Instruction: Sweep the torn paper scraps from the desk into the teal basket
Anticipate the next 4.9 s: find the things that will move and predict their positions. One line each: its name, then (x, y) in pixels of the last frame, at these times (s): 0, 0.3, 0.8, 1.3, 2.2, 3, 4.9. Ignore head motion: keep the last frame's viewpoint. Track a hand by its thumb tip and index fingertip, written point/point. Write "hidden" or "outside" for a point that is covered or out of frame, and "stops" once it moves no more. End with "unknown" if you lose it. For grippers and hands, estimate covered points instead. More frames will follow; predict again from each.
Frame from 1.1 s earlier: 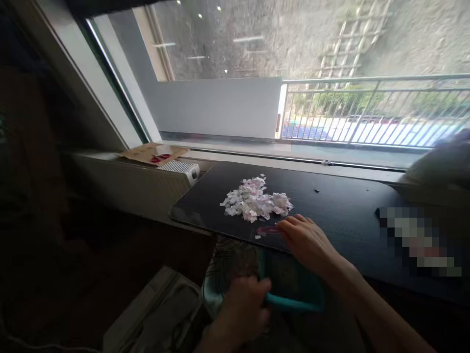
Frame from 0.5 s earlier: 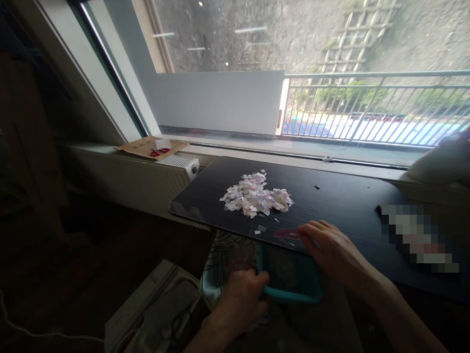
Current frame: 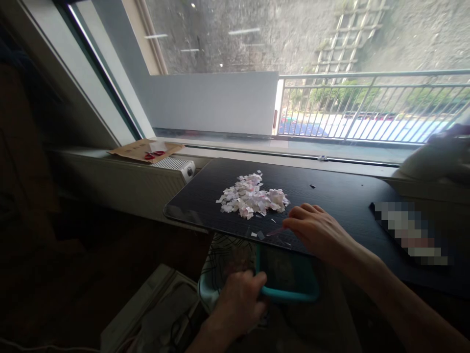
pink transparent protractor: (276, 232) (280, 240) (294, 239) (301, 250) (276, 237) (267, 215) (301, 219)
left hand: (262, 299)/(262, 293) (262, 302)/(261, 294) (262, 299)/(262, 294) (261, 300)/(262, 295) (265, 309)/(266, 299) (261, 307)/(262, 298) unknown
right hand: (289, 229)/(283, 231) (290, 234)/(284, 237) (311, 241)/(301, 242) (318, 253)/(307, 253) (289, 244)/(282, 243) (280, 219)/(273, 220) (310, 226)/(301, 222)

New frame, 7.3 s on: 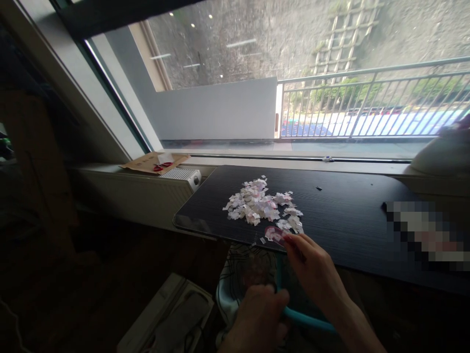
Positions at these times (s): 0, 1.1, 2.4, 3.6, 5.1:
pink transparent protractor: (278, 236) (286, 240) (296, 247) (295, 244) (295, 240)
teal plastic basket: (305, 296) (306, 295) (293, 282) (292, 283) (309, 299)
left hand: (283, 323)/(283, 311) (284, 323)/(283, 311) (264, 308)/(265, 304) (265, 311)/(265, 306) (279, 330)/(281, 320)
right hand: (287, 245)/(282, 244) (298, 249)/(293, 248) (309, 252)/(304, 256) (307, 249)/(301, 252) (307, 244)/(300, 244)

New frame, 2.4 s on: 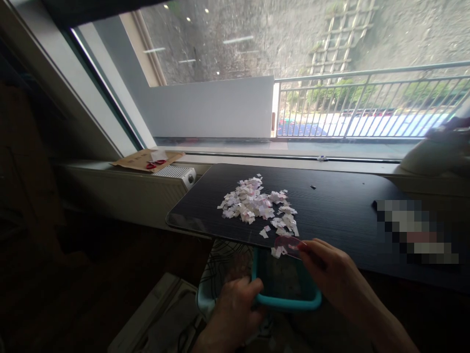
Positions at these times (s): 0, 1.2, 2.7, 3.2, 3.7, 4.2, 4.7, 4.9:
pink transparent protractor: (289, 245) (289, 242) (289, 238) (283, 236) (288, 237) (289, 239) (294, 246) (291, 245)
teal plastic basket: (286, 279) (285, 281) (301, 296) stops
left hand: (258, 306)/(259, 302) (258, 309)/(259, 304) (272, 327)/(274, 317) stops
right hand: (302, 250)/(297, 254) (300, 247)/(294, 250) (300, 243)/(293, 243) (295, 242)/(289, 244) (299, 241)/(293, 243) (298, 246)/(291, 247) (305, 251)/(300, 254) (307, 255)/(301, 257)

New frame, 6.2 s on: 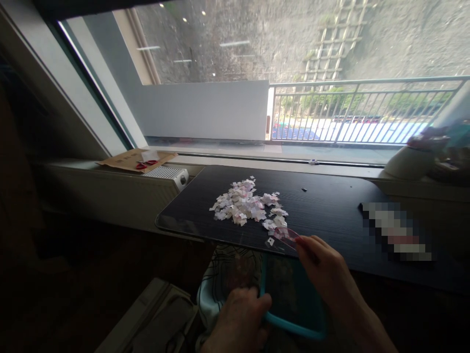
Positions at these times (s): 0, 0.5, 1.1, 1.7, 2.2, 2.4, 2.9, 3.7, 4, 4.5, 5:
pink transparent protractor: (289, 237) (273, 252) (295, 244) (297, 244) (304, 236) (306, 222) (308, 231) stops
teal plastic basket: (292, 295) (291, 300) (293, 298) (293, 296) (292, 297) (293, 301) (296, 335) (299, 333) (300, 333) (296, 333) (295, 333)
left hand: (262, 328)/(266, 318) (263, 329)/(266, 319) (263, 328)/(265, 318) (262, 328)/(265, 319) (263, 328)/(265, 320) (260, 326)/(264, 321) outside outside outside outside outside
right hand: (297, 248)/(291, 247) (288, 261)/(281, 259) (306, 250)/(300, 250) (310, 252)/(304, 252) (314, 243)/(309, 240) (316, 227)/(317, 219) (251, 283)/(244, 296) (237, 322)/(240, 325) (236, 309)/(240, 317) (293, 311)/(291, 318) (291, 317)/(280, 317)

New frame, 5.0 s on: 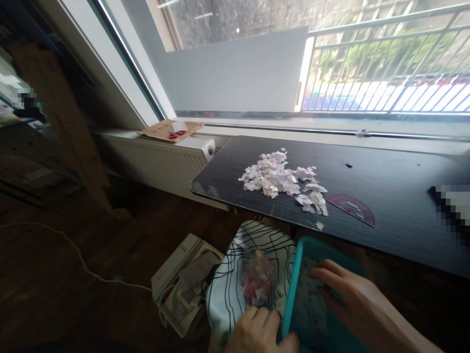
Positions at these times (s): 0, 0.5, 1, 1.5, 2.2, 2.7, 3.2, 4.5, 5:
pink transparent protractor: (352, 208) (352, 208) (352, 208) (352, 208) (352, 208) (352, 208) (352, 208) (341, 207) (341, 223)
teal plastic basket: (326, 301) (331, 299) (331, 302) (329, 303) (324, 305) (321, 307) (320, 305) (306, 274) hidden
left hand: (282, 327)/(286, 346) (290, 336)/(279, 337) (291, 340)/(271, 344) (292, 339)/(274, 340) (292, 352)/(288, 334) (287, 339)/(289, 335) (283, 332)/(284, 329) (269, 295)/(276, 292) unknown
right hand: (321, 287)/(307, 284) (259, 293)/(250, 301) (262, 289)/(263, 295) (282, 263)/(277, 263) (307, 276)/(309, 286) (294, 284)/(293, 294) (285, 248)/(275, 247) (351, 208)/(353, 196) (355, 235)/(345, 226)

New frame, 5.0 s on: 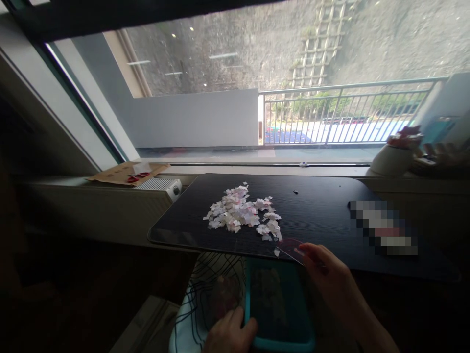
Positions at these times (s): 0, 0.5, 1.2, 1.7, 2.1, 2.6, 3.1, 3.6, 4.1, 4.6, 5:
pink transparent protractor: (292, 249) (274, 243) (288, 245) (286, 244) (269, 245) (272, 244) (280, 243) (276, 247) (267, 250) (300, 239) (298, 248)
teal plastic basket: hidden hidden (281, 303) (281, 303) (280, 302) (281, 303) (281, 302) (280, 302) (293, 309) stops
right hand: (304, 258)/(298, 250) (289, 250)/(280, 242) (297, 249)/(291, 240) (293, 247)/(287, 237) (283, 249)/(276, 240) (288, 245)/(280, 237) (290, 244)/(282, 236) (290, 248)/(281, 240) (282, 252)/(272, 245) (307, 247)/(300, 238) (310, 252)/(301, 242)

